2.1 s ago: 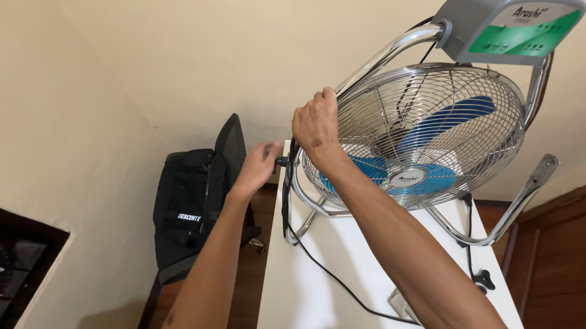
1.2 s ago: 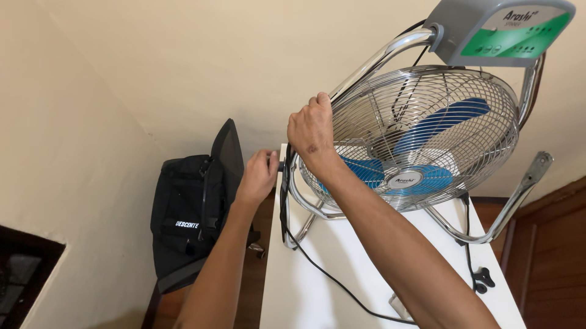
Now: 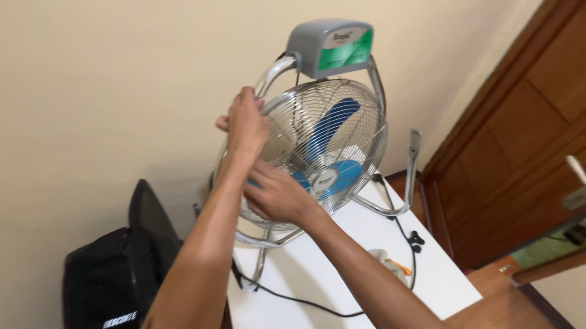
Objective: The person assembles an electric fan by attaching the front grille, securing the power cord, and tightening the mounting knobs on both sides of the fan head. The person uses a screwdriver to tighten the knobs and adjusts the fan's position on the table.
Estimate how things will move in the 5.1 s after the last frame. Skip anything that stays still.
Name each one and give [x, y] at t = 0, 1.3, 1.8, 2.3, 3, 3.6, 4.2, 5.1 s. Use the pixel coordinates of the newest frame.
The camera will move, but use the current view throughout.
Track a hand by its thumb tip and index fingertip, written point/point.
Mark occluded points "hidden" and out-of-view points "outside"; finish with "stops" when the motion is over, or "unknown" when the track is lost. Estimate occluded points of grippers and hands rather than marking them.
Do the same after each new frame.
chrome electric fan with blue blades: [311, 151] [307, 152] [313, 152] [319, 148] [343, 145] [314, 158] [314, 154] [317, 152]
left hand: [256, 110]/[256, 101] [403, 152]/[401, 140] [408, 143]/[398, 127] [406, 136]/[394, 122] [402, 114]/[382, 106] [392, 119]/[378, 106] [395, 100]/[381, 90] [395, 92]/[379, 85]
right hand: [252, 197]/[243, 184] [376, 104]/[379, 108] [384, 110]/[386, 112] [383, 110]/[380, 117] [406, 118]/[390, 109] [405, 160]/[396, 148] [402, 162]/[394, 151] [402, 163]/[395, 155]

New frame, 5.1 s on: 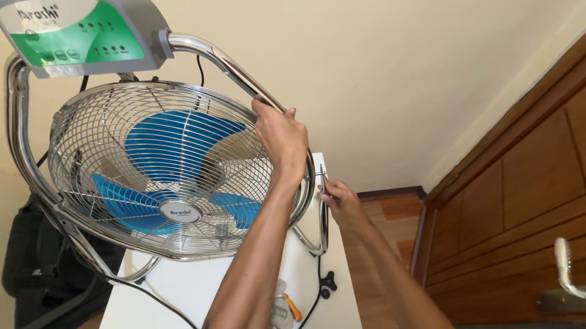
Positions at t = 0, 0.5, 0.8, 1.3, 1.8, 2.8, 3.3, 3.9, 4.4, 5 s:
chrome electric fan with blue blades: [171, 166] [170, 167] [173, 166] [172, 164] [173, 165] [182, 166] [185, 161] [184, 161] [176, 161] [166, 162]
black three-lobed mounting knob: [327, 283] [327, 283] [327, 283] [327, 283] [327, 283] [327, 283] [327, 283] [328, 279] [348, 226] [340, 182]
left hand: [288, 110]/[262, 98] [290, 110]/[262, 100] [291, 111]/[265, 99] [294, 111]/[266, 99] [294, 111]/[267, 95] [314, 174]/[310, 174] [317, 171]/[313, 172] [315, 170]/[310, 172] [313, 171]/[308, 174] [309, 170]/[306, 170]
right hand: [322, 193]/[319, 182] [315, 193]/[317, 190] [305, 191]/[316, 186] [303, 196]/[320, 179] [304, 197]/[317, 176] [306, 199]/[324, 174] [339, 234]/[344, 234] [326, 279]/[330, 271] [332, 222]/[339, 228] [326, 176]/[340, 183]

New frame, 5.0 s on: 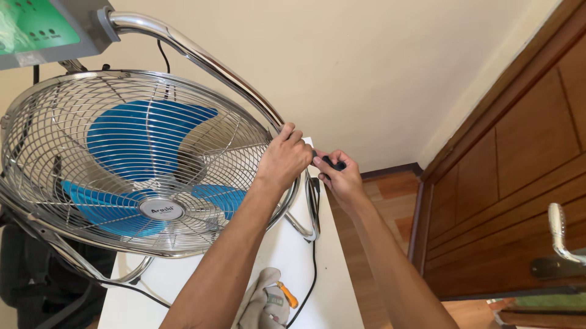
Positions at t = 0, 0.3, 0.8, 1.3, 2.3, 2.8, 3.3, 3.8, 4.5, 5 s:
black three-lobed mounting knob: [333, 164] [333, 163] [338, 170] [319, 187] [329, 172] [334, 165] [317, 159] [320, 156] [315, 156] [314, 156]
left hand: [300, 154]/[297, 154] [299, 154]/[297, 152] [300, 154]/[297, 154] [297, 159]/[294, 158] [285, 174]/[288, 161] [287, 162]/[293, 158] [296, 153]/[296, 158] [290, 155]/[295, 157] [286, 168]/[291, 156] [291, 159]/[299, 151]
right hand: [318, 159]/[334, 165] [316, 160]/[329, 165] [313, 163]/[328, 169] [289, 188]/[309, 177] [290, 189]/[304, 193] [324, 161]/[328, 143] [321, 157]/[320, 152] [319, 159]/[315, 151] [314, 163]/[312, 149] [318, 162]/[314, 152]

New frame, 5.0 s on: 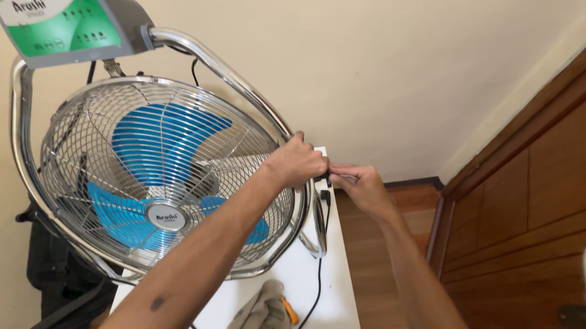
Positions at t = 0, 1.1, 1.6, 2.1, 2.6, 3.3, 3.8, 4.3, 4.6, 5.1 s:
chrome electric fan with blue blades: [165, 172] [165, 172] [164, 171] [186, 169] [189, 173] [164, 181] [155, 188] [157, 190] stops
black three-lobed mounting knob: [327, 174] [324, 178] [336, 169] [330, 186] [330, 198] [307, 208] [305, 216] [307, 218] [313, 208] [338, 196]
left hand: [305, 172]/[313, 165] [304, 172]/[322, 156] [305, 171]/[316, 161] [324, 163]/[321, 168] [328, 164]/[324, 168] [314, 177]/[316, 177] [296, 195]/[312, 182] [294, 196]/[311, 189] stops
right hand: [332, 177]/[329, 166] [327, 188]/[325, 168] [339, 177]/[338, 162] [316, 182]/[331, 173] [313, 185]/[329, 174] [295, 204]/[306, 196] [296, 210]/[303, 198] [293, 211]/[303, 200] [293, 210]/[305, 199] [335, 186]/[334, 185]

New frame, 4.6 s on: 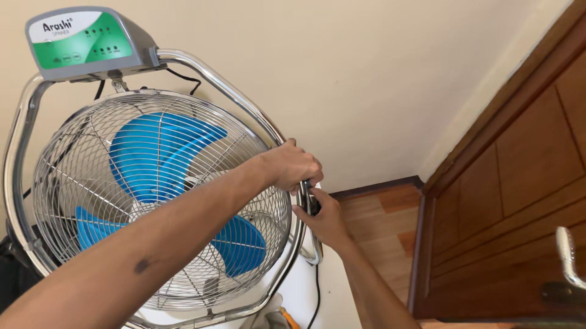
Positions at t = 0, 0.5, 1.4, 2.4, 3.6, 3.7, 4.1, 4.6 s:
black three-lobed mounting knob: [313, 204] [336, 192] [316, 179] stops
left hand: [292, 192]/[307, 184] [292, 196]/[307, 185] [291, 196]/[305, 183] [293, 198]/[315, 165] [289, 197]/[313, 163] stops
right hand: [294, 207]/[305, 196] [332, 182]/[331, 182] [321, 182]/[317, 175] [320, 173]/[322, 191] [320, 180]/[312, 172] [319, 179]/[313, 168] [319, 177]/[317, 168] [318, 179]/[311, 169]

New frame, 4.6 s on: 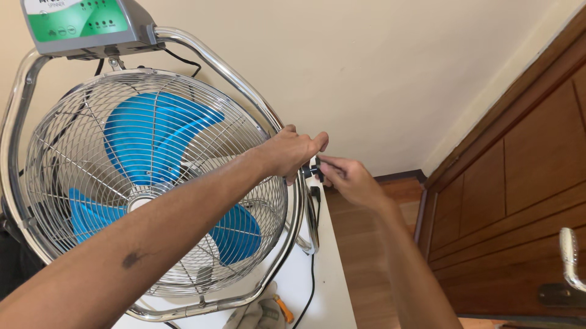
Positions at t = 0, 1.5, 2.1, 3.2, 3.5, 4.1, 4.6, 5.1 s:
black three-lobed mounting knob: [315, 169] [326, 165] [320, 167] stops
right hand: [321, 168]/[315, 157] [331, 167]/[327, 156] [327, 166]/[323, 162] [326, 160]/[323, 157] [328, 159]/[321, 159] [327, 162]/[323, 169] [349, 149]/[335, 147] [339, 160]/[338, 138]

